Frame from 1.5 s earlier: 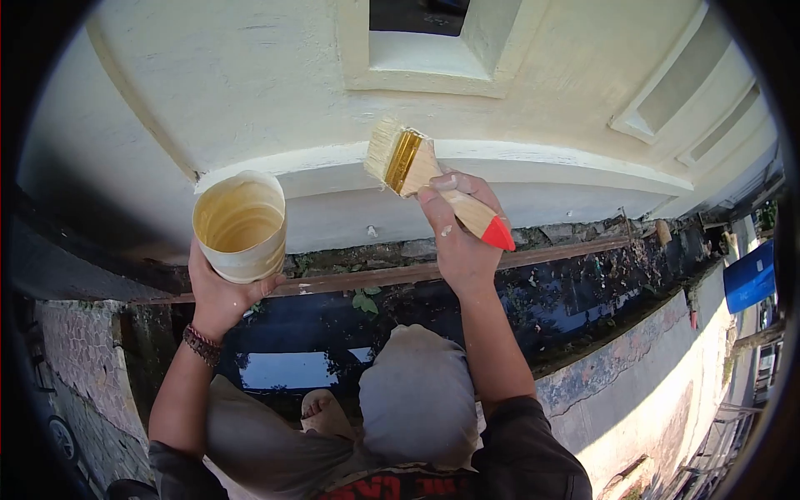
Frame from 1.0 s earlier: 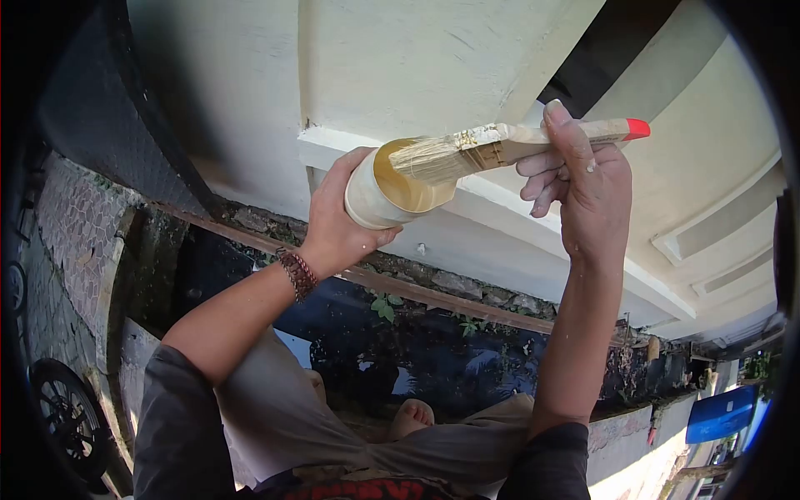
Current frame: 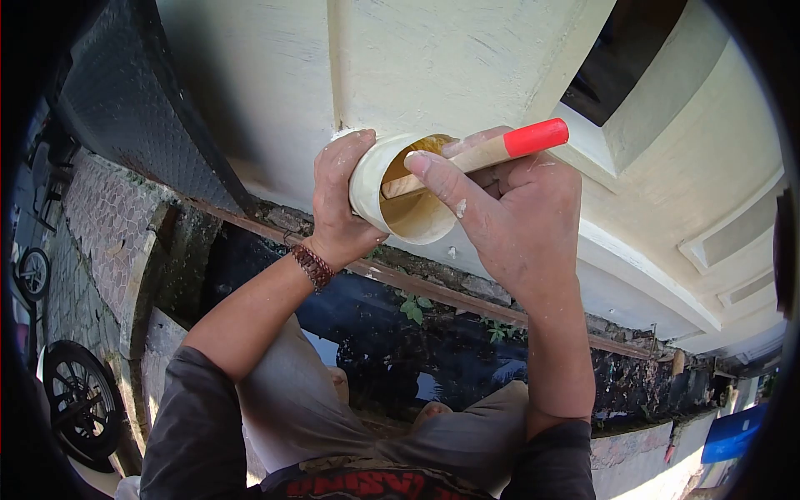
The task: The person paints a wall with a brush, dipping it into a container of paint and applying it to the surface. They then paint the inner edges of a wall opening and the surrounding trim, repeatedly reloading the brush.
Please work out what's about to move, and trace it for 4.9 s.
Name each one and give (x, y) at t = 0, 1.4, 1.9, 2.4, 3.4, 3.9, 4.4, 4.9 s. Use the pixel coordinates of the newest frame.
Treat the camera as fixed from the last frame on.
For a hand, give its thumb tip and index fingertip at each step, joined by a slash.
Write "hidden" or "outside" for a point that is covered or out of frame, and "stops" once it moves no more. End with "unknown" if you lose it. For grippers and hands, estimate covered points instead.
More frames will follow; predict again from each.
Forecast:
cut plastic paint container: (401, 187) (420, 207) (425, 216) (414, 177) (412, 180) (425, 191) (450, 183) (449, 228)
wooden paintbrush with red tip: (452, 166) (477, 213) (483, 204) (463, 189) (483, 163) (564, 147) (666, 232) (594, 258)
left hand: (411, 206)/(372, 138) (418, 223)/(402, 156) (423, 229)/(407, 160) (422, 244)/(394, 131) (420, 246)/(403, 141) (426, 245)/(421, 153) (468, 247)/(446, 169) (468, 285)/(445, 219)
right hand: (420, 169)/(449, 166) (466, 226)/(470, 200) (468, 240)/(477, 194) (464, 253)/(461, 211) (482, 205)/(493, 173) (592, 140)/(587, 121) (677, 250)/(677, 253) (581, 259)/(591, 257)

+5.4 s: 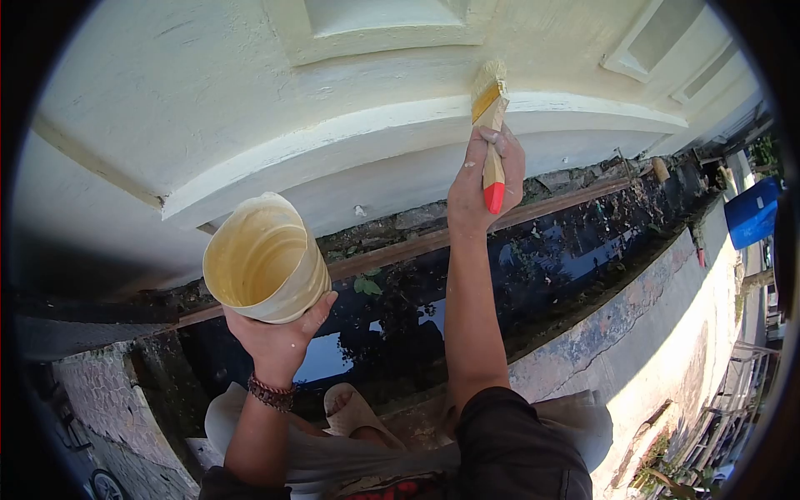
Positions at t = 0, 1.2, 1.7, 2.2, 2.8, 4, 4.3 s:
cut plastic paint container: hidden (212, 267) (174, 280) (174, 287) (164, 284) (168, 273) (173, 269)
wooden paintbrush with red tip: (491, 131) (424, 125) (462, 127) (345, 134) (269, 159) (368, 145) (444, 136)
right hand: (477, 138)/(486, 128) (410, 138)/(414, 122) (445, 137)/(454, 132) (340, 152)/(342, 138) (272, 186)/(260, 177) (354, 168)/(357, 152) (437, 147)/(447, 142)

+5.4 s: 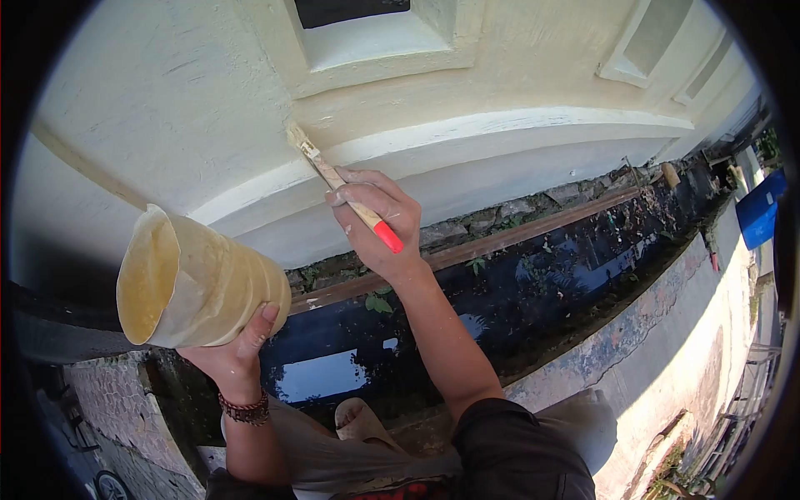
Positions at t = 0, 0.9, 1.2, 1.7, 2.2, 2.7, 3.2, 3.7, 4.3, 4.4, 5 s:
cut plastic paint container: (201, 280) (119, 320) (93, 327) (100, 324) (85, 324) (101, 303) (134, 333) (156, 319) (159, 337) stops
wooden paintbrush with red tip: (338, 184) (506, 164) (438, 54) (176, 201) (156, 198) (65, 99) (45, 275) (70, 387) (98, 379) (96, 380) (80, 365)
left hand: (268, 305)/(200, 266) (189, 360)/(123, 298) (153, 382)/(87, 303) (150, 395)/(95, 299) (144, 441)/(89, 302) (141, 353)/(98, 299) (175, 353)/(106, 338) (183, 327)/(122, 322) (160, 332)/(117, 336) (155, 332)/(117, 331) (163, 327)/(119, 330)
right hand: (337, 205)/(336, 194) (522, 176)/(520, 167) (501, 54)/(463, 45) (171, 231)/(214, 193) (141, 242)/(195, 190) unknown

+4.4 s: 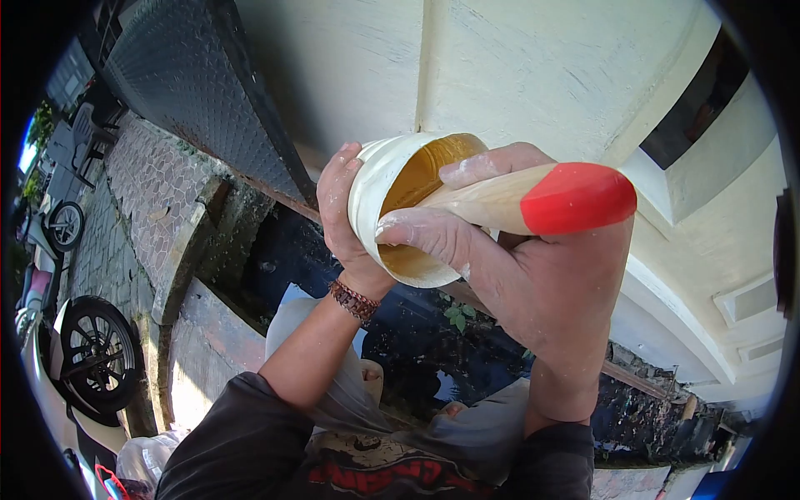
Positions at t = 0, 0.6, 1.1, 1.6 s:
wooden paintbrush with red tip: (475, 206) (483, 178) (487, 198) (512, 195)
right hand: (400, 240)/(452, 183) (408, 200)/(458, 170) (411, 219)/(461, 175) (427, 237)/(479, 182)

